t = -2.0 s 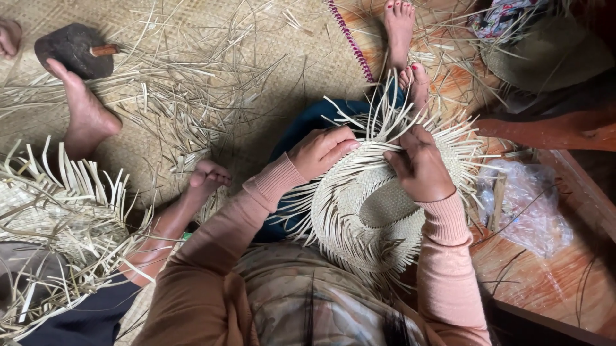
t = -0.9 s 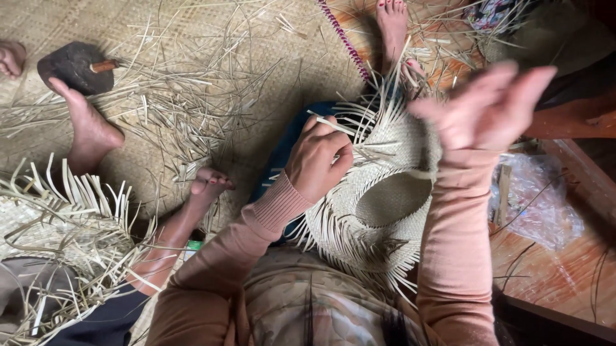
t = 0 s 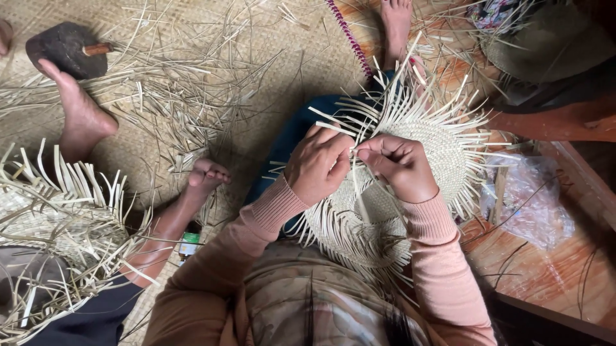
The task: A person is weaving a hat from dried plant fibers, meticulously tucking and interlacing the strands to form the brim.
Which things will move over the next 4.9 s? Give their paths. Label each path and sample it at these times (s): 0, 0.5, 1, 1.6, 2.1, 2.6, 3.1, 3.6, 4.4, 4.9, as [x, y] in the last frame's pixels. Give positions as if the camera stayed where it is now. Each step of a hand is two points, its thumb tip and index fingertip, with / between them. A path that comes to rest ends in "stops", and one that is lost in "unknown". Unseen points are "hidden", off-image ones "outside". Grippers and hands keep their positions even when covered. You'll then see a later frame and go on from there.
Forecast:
left hand: [344, 151]/[347, 154] [351, 150]/[351, 152] [353, 136]/[347, 142] [352, 141]/[351, 148] [350, 142]/[347, 149] [353, 145]/[348, 154] [350, 143]/[348, 151] [362, 148]/[359, 148] [348, 154]/[342, 158] [342, 137]/[340, 148]
right hand: [362, 155]/[361, 153] [366, 153]/[366, 153] [373, 133]/[379, 133] [358, 146]/[365, 139] [366, 168]/[361, 156] [363, 159]/[360, 148] [359, 161]/[359, 146] [372, 132]/[381, 142] [356, 134]/[361, 138] [362, 152]/[360, 146]

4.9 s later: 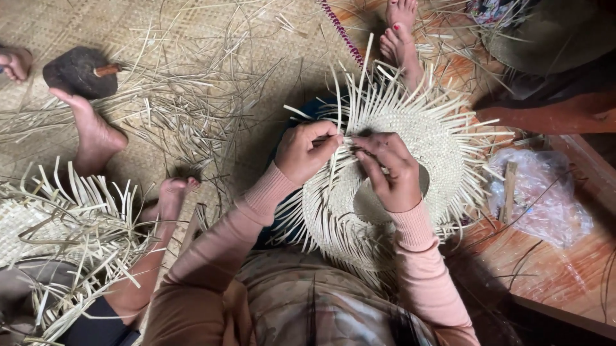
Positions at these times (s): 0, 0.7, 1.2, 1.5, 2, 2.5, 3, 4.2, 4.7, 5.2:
left hand: [338, 139]/[337, 150] [348, 143]/[341, 150] [347, 144]/[342, 140] [347, 138]/[342, 131] [292, 52]/[300, 40] [336, 122]/[329, 119] [334, 142]/[331, 144] [336, 142]/[337, 147] [331, 138]/[328, 145] [329, 132]/[330, 137]
right hand: [358, 152]/[356, 147] [350, 138]/[354, 134] [357, 143]/[351, 144] [352, 140]/[357, 138] [350, 148]/[347, 129] [373, 134]/[368, 123] [350, 141]/[344, 147] [356, 135]/[357, 128] [364, 135]/[360, 130] [345, 149]/[345, 134]

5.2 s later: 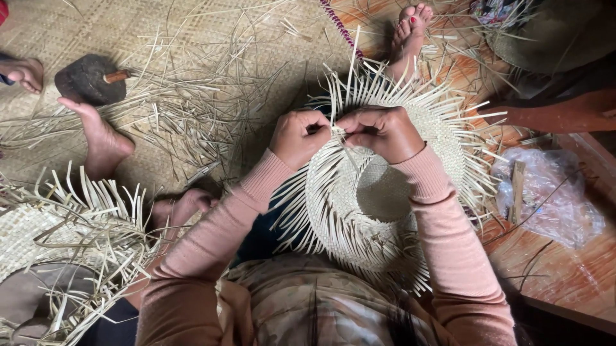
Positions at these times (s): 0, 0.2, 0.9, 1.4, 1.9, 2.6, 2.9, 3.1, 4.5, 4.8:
left hand: [329, 131]/[330, 136] [328, 130]/[329, 134] [329, 130]/[331, 135] [331, 132]/[333, 136] [329, 134]/[330, 139] [338, 130]/[331, 140] [344, 137]/[333, 145] [342, 137]/[335, 145] [336, 141]/[336, 140] [336, 144]/[343, 139]
right hand: [345, 147]/[345, 132] [332, 139]/[331, 127] [337, 133]/[345, 127] [341, 139]/[347, 149] [341, 131]/[348, 126] [342, 142]/[345, 154] [343, 124]/[353, 124] [349, 127]/[350, 127] [338, 153]/[336, 154] [340, 138]/[343, 137]

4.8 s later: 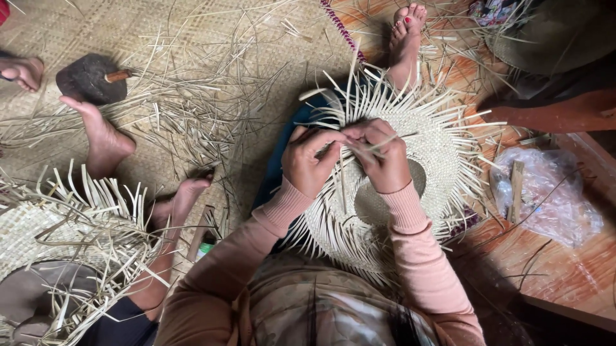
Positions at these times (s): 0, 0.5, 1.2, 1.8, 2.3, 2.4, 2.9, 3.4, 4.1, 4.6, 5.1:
left hand: [338, 144]/[345, 140] [343, 119]/[329, 118] [332, 129]/[329, 121] [321, 138]/[319, 142] [320, 146]/[321, 150] [320, 147]/[321, 153] [327, 150]/[324, 154] [327, 146]/[324, 148] [317, 136]/[317, 143] [314, 137]/[319, 143] [324, 137]/[324, 139]
right hand: [342, 139]/[345, 138] [346, 136]/[344, 134] [347, 138]/[343, 137] [343, 111]/[333, 124] [331, 160]/[329, 156] [331, 160]/[330, 155] [339, 150]/[334, 146] [340, 141]/[338, 139] [332, 137]/[326, 133] [321, 138]/[323, 133] [330, 128]/[331, 129]

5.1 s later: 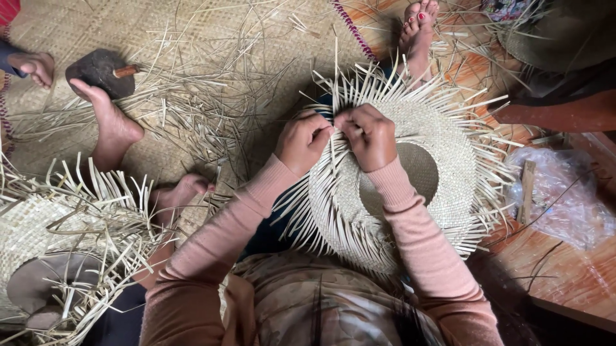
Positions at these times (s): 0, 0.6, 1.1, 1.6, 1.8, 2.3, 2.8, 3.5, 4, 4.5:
left hand: [330, 131]/[330, 133] [326, 127]/[329, 132] [326, 129]/[325, 135] [328, 129]/[327, 134] [333, 133]/[331, 139] [336, 130]/[332, 134] [330, 136]/[331, 129] [341, 119]/[337, 117] [302, 63]/[317, 71] [323, 137]/[323, 143]
right hand: [336, 122]/[338, 124] [334, 120]/[337, 121] [327, 117]/[337, 122] [339, 127]/[347, 134] [335, 112]/[338, 113] [331, 139]/[336, 145] [334, 130]/[337, 132] [323, 159]/[328, 141] [331, 161]/[337, 152] [395, 154]/[411, 145]

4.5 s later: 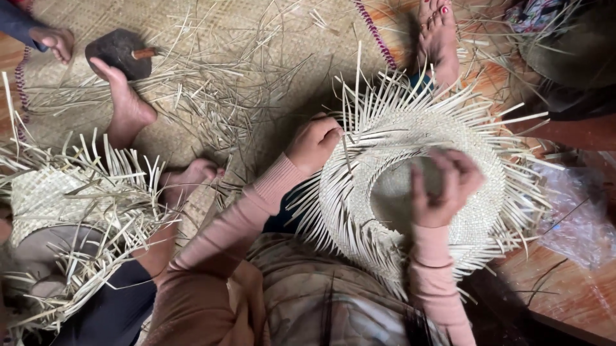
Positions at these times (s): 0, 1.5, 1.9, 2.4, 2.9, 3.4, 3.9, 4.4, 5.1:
partly woven straw hat: [412, 192] [399, 126] [403, 125] [404, 129] [410, 139] [411, 136] [421, 135] [427, 132] [421, 140]
left hand: [340, 134]/[338, 139] [351, 130]/[356, 140] [344, 126]/[348, 132] [343, 126]/[344, 126] [330, 125]/[332, 125] [333, 125]/[334, 131] [334, 123]/[337, 131] [341, 126]/[345, 134] [330, 113]/[331, 120]
right hand: [412, 158]/[430, 150] [368, 143]/[364, 139] [351, 148]/[363, 128] [354, 129]/[349, 135] [354, 116]/[348, 115] [358, 114]/[345, 112] [344, 123]/[343, 119] [354, 121]/[351, 117] [337, 103]/[337, 104]

